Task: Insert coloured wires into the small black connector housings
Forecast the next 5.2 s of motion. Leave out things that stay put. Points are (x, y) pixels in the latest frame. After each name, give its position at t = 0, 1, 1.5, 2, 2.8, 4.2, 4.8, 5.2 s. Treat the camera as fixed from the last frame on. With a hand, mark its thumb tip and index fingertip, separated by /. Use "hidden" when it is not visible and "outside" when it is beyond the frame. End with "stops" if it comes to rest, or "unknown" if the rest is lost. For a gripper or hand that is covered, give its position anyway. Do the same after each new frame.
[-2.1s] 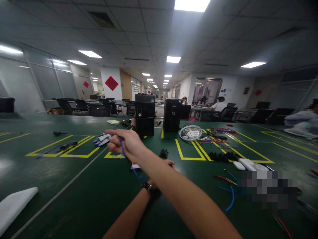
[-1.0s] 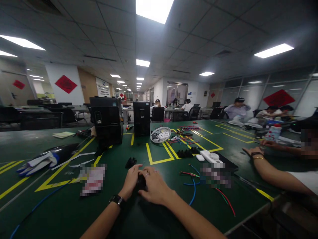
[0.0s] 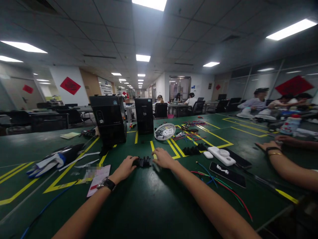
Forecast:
red wire: (228, 188) (228, 188) (234, 207) (203, 147) (164, 200) (171, 199) (125, 182) outside
small black connector housing: hidden (142, 188) (141, 185) (137, 186) (119, 182) (118, 185) (109, 185) (123, 182)
left hand: (137, 166)/(140, 158) (142, 171)/(149, 170) (144, 170)/(151, 169) (142, 169)/(149, 167) (129, 165)/(136, 161) (127, 168)/(134, 166) (118, 165)/(125, 162) unknown
right hand: (157, 159)/(155, 154) (202, 171)/(198, 169) (195, 167)/(193, 167) (208, 126)/(205, 125) (134, 177)/(138, 185) (136, 182)/(137, 191) (128, 175)/(129, 182) (42, 151)/(28, 156)

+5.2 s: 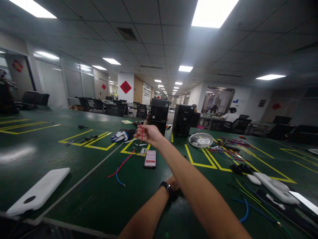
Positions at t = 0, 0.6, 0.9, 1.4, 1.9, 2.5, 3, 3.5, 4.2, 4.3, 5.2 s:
red wire: (128, 157) (125, 172) stops
green wire with yellow end: (261, 206) (261, 206) (261, 206) (261, 206) (261, 206) (261, 206) (261, 206) (261, 206) (224, 157) (201, 161) (203, 182)
small black connector housing: (181, 163) (192, 167) (196, 161) (198, 158) (193, 159) (189, 159) stops
small black connector housing: hidden hidden hidden hidden hidden hidden (212, 162) (187, 173) (183, 166) (178, 163) (173, 161)
right hand: (143, 127)/(139, 128) (194, 176)/(191, 164) (197, 166)/(194, 159) (229, 168)/(232, 165) (196, 163)/(193, 157) (217, 163)/(218, 158) (210, 165)/(210, 160) (234, 186)/(229, 181) (225, 159)/(223, 158) (203, 162)/(202, 162) (180, 165)/(181, 168)

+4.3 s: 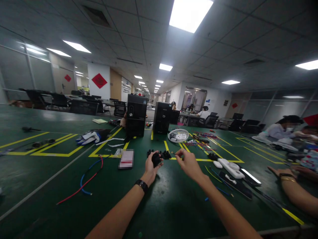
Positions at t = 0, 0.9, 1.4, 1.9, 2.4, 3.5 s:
green wire with yellow end: (175, 155) (177, 174) (176, 176) (178, 176) (177, 177) (180, 177)
small black connector housing: (156, 159) (150, 158) (149, 158) (151, 157) (150, 158) (155, 158)
left hand: (154, 152)/(158, 152) (145, 152)/(152, 150) (147, 153)/(151, 150) (146, 153)/(152, 150) (147, 154)/(152, 150) (153, 153)/(158, 152)
right hand: (177, 155)/(177, 156) (157, 161)/(158, 164) (155, 161)/(156, 164) (155, 161)/(156, 163) (156, 161)/(156, 164) (156, 161)/(157, 172)

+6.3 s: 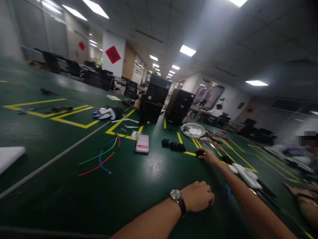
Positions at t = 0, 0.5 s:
small black connector housing: (200, 153) (191, 149)
left hand: (213, 206)/(215, 210) (207, 198)/(214, 208)
right hand: (197, 152)/(197, 148) (191, 153)/(190, 143)

